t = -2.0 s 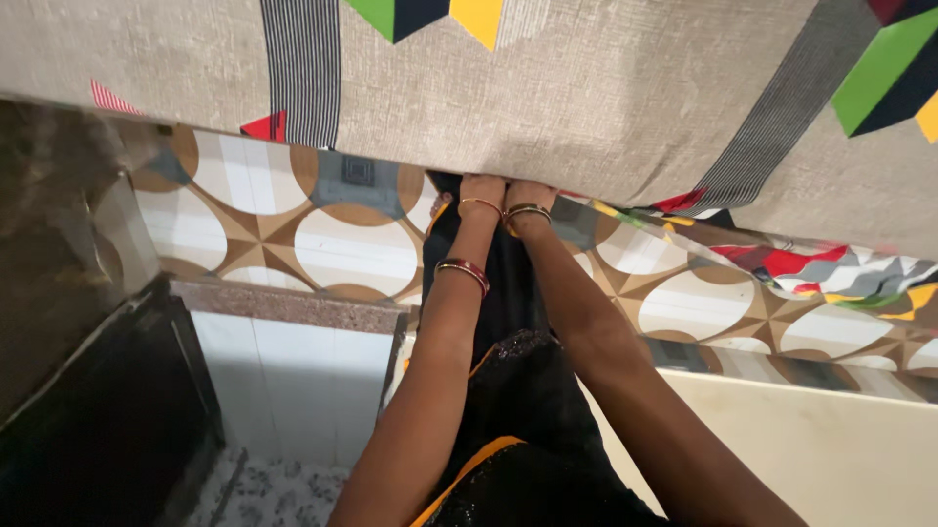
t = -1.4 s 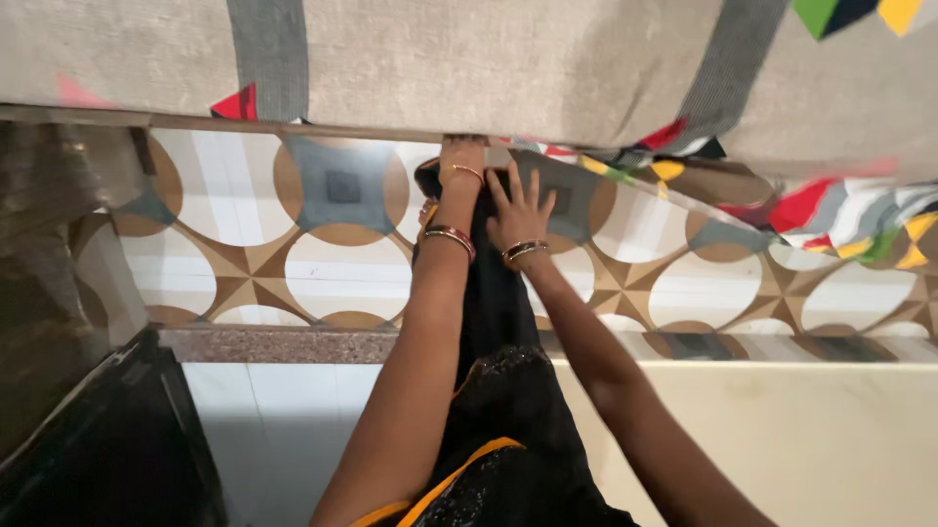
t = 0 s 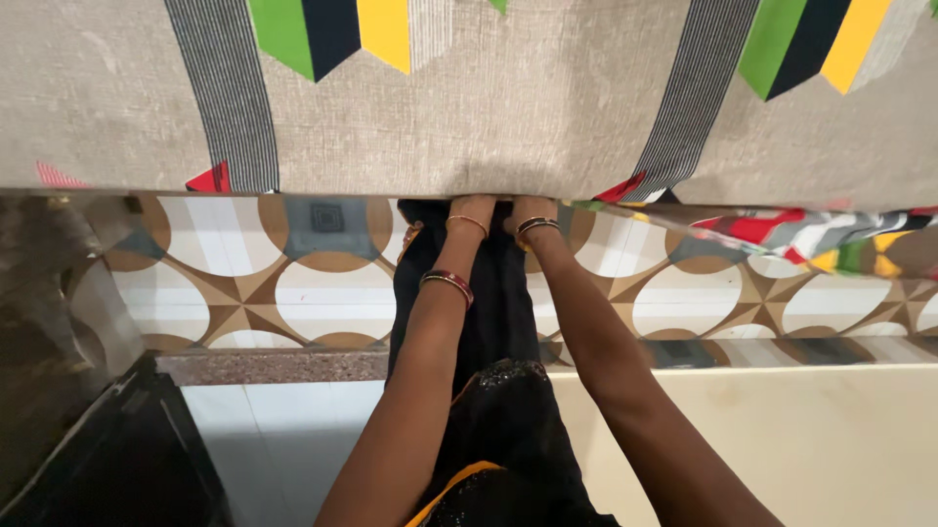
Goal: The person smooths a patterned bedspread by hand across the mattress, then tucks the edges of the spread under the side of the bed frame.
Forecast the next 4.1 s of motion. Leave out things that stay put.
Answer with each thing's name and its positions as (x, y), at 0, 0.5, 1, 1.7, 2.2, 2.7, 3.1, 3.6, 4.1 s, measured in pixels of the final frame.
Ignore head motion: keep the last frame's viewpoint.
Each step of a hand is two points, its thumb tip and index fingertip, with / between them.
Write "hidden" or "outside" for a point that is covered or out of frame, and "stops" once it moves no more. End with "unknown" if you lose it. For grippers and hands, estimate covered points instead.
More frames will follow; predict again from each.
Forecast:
beige bedspread with colorful geometric pattern: (506, 102) (518, 105) (509, 117) (437, 128) (422, 119) (392, 106) (419, 113) (491, 117) (586, 137)
left hand: (484, 202)/(486, 200) (485, 196)/(486, 186) (478, 228)/(475, 196) (322, 174)/(275, 145) (171, 149)/(122, 127) (175, 155)/(127, 135) (176, 161)/(128, 139) (391, 144)/(343, 110) (502, 164)/(476, 131)
right hand: (511, 224)/(518, 198) (511, 224)/(515, 195) (512, 261)/(504, 237) (510, 129)/(554, 102) (291, 187)/(300, 131) (395, 145)/(425, 107) (587, 149)/(637, 135) (592, 141)/(645, 124) (503, 163)/(530, 115)

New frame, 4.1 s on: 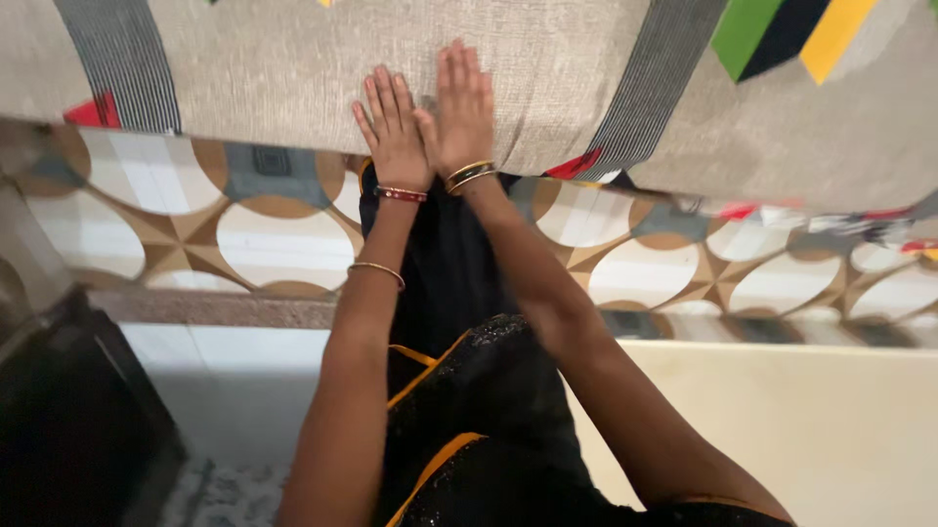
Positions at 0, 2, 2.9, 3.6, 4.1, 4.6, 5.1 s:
beige bedspread with colorful geometric pattern: (513, 85) outside outside outside outside outside outside
right hand: (422, 111)/(449, 56) outside outside outside outside outside outside

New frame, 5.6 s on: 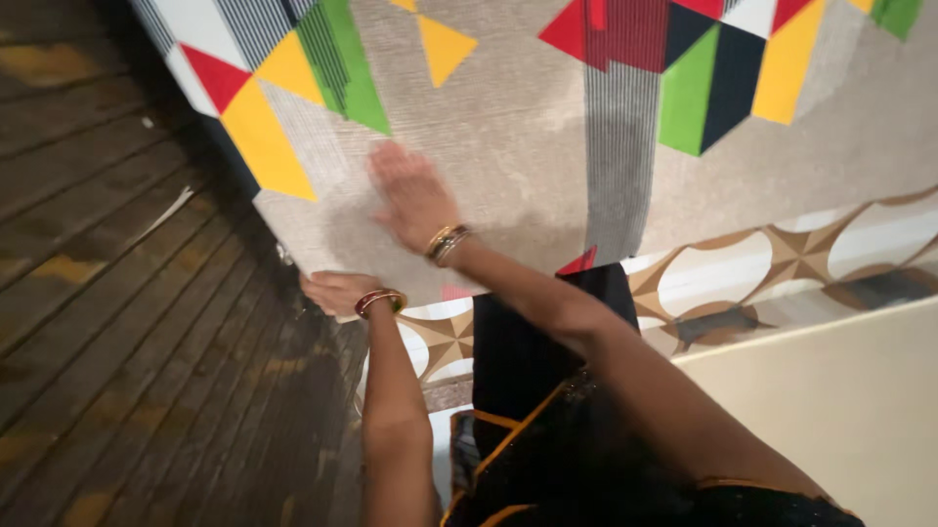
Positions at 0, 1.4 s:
beige bedspread with colorful geometric pattern: (535, 124) (541, 101)
left hand: (311, 275)/(306, 273) (660, 92)/(582, 68)
right hand: (374, 214)/(378, 152) (666, 142)/(702, 101)

